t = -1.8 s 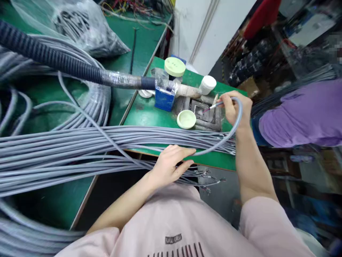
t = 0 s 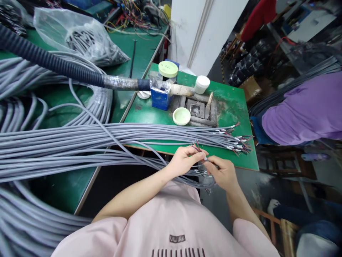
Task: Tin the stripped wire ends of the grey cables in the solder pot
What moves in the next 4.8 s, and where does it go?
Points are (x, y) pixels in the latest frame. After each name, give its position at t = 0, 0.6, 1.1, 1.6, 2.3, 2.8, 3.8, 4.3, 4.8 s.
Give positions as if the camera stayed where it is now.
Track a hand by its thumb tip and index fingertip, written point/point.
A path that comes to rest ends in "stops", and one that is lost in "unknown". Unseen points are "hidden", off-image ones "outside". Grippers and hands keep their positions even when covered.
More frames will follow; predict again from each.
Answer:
grey cable with stripped wire ends: (209, 161) (207, 164) (206, 163) (206, 163) (213, 183) (227, 182) hidden hidden hidden
grey cable with stripped wire ends: hidden hidden hidden hidden hidden (193, 157) (206, 165) (203, 162) (207, 161)
left hand: (207, 154)/(206, 161) (205, 149)/(201, 160) (204, 150)/(201, 160) (202, 150)/(200, 160) (191, 151)/(191, 144) (193, 151)/(193, 146) (207, 155)/(207, 151) (204, 159)/(198, 160) (205, 148)/(200, 147)
right hand: (204, 162)/(203, 168) (202, 163)/(200, 168) (201, 164)/(198, 167) (202, 163)/(199, 167) (218, 186)/(219, 195) (195, 161)/(190, 160) (207, 170)/(200, 172) (198, 165)/(197, 164) (209, 161)/(204, 166)

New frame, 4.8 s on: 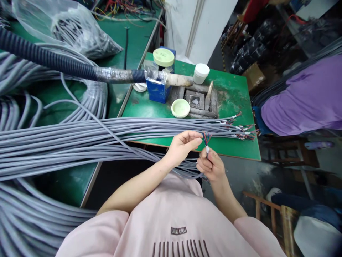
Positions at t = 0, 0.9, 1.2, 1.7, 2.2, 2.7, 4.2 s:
grey cable with stripped wire ends: (208, 152) (207, 153) (207, 153) (207, 151) (204, 143) (202, 139) (207, 131)
left hand: (205, 139)/(200, 138) (207, 142)/(202, 141) (207, 142)/(201, 141) (202, 143)/(197, 145) (194, 137)/(191, 140) (172, 131)/(173, 133) (174, 132)/(174, 133)
right hand: (209, 152)/(204, 158) (208, 151)/(204, 158) (208, 152)/(203, 158) (206, 152)/(201, 144) (197, 140)/(194, 140) (184, 107)/(187, 113) (199, 99)/(200, 101)

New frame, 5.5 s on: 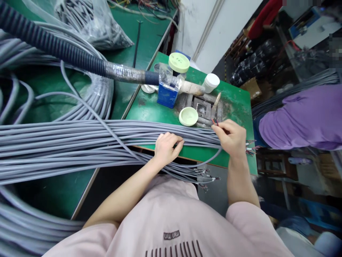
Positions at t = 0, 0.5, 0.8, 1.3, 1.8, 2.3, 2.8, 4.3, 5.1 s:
grey cable with stripped wire ends: (217, 153) (218, 155) (218, 157) (209, 165) (216, 160) (207, 158) (208, 169) (198, 167) (218, 137)
left hand: (182, 141)/(182, 142) (207, 155)/(202, 151) (208, 155)/(203, 152) (204, 151)/(202, 151) (214, 156)/(211, 152) (208, 155)/(206, 143) (211, 160)/(211, 151) (199, 150)/(196, 133) (202, 168)/(207, 159)
right hand: (214, 126)/(213, 130) (209, 150)/(207, 152) (210, 153)/(207, 153) (203, 166)/(199, 167) (217, 163)/(209, 167) (204, 159)/(202, 169) (209, 154)/(210, 149) (206, 162)/(199, 159) (207, 111)/(201, 110)

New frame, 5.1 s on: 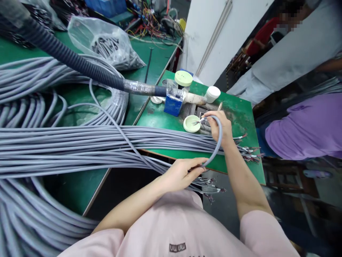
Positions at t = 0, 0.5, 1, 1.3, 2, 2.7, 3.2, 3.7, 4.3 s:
grey cable with stripped wire ends: (219, 141) (208, 140) (223, 131) (217, 125) (213, 124) (218, 129) (213, 127) (213, 169) (210, 178)
left hand: (205, 169)/(210, 162) (201, 164)/(207, 162) (196, 162)/(202, 150) (196, 154)/(199, 140) (198, 152)/(201, 138) (201, 158)/(202, 144) (199, 153)/(200, 141) (202, 144)/(208, 155) (206, 165)/(207, 174)
right hand: (208, 117)/(203, 117) (196, 119)/(193, 119) (218, 108)/(214, 108) (218, 106)/(215, 107) (212, 107)/(210, 108) (217, 109)/(214, 109) (213, 108)/(211, 109) (211, 161)/(202, 157) (204, 178)/(203, 178)

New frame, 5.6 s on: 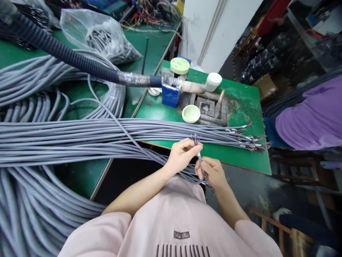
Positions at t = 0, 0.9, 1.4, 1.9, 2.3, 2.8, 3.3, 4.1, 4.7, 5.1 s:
grey cable with stripped wire ends: (202, 166) (196, 157) (194, 156) (195, 158) (202, 157) (201, 151) (202, 145) (205, 141) (213, 135) (211, 135)
left hand: (203, 146)/(198, 155) (191, 144)/(187, 144) (191, 141)/(187, 140) (191, 140)/(186, 141) (192, 140)/(187, 141) (192, 138)/(188, 140) (196, 133)/(194, 134) (183, 136)/(184, 134) stops
right hand: (201, 162)/(196, 170) (191, 153)/(186, 158) (190, 152)/(184, 157) (189, 152)/(186, 157) (196, 143)/(193, 145) (192, 140)/(195, 140) (196, 124)/(197, 127) (193, 114)/(193, 117) (212, 103)/(215, 106) (209, 106)/(211, 107)

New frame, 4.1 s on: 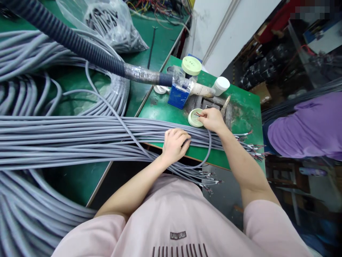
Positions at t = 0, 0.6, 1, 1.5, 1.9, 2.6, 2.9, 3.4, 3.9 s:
grey cable with stripped wire ends: (209, 146) (217, 141) (214, 140) (221, 140) (220, 158) (215, 166) (213, 165) (213, 152) (207, 146)
left hand: (190, 141)/(192, 139) (189, 139)/(191, 139) (190, 139)/(191, 139) (190, 139)/(191, 139) (197, 145)/(198, 146) (209, 152)/(206, 149) (207, 147)/(202, 146) (202, 141)/(199, 137) (191, 140)/(193, 136)
right hand: (200, 118)/(199, 121) (219, 109)/(222, 112) (215, 110)/(217, 112) (220, 109)/(224, 112) (216, 137)/(218, 138) (208, 147)/(210, 147) (205, 147)/(207, 147) (210, 128)/(211, 130) (197, 119)/(201, 122)

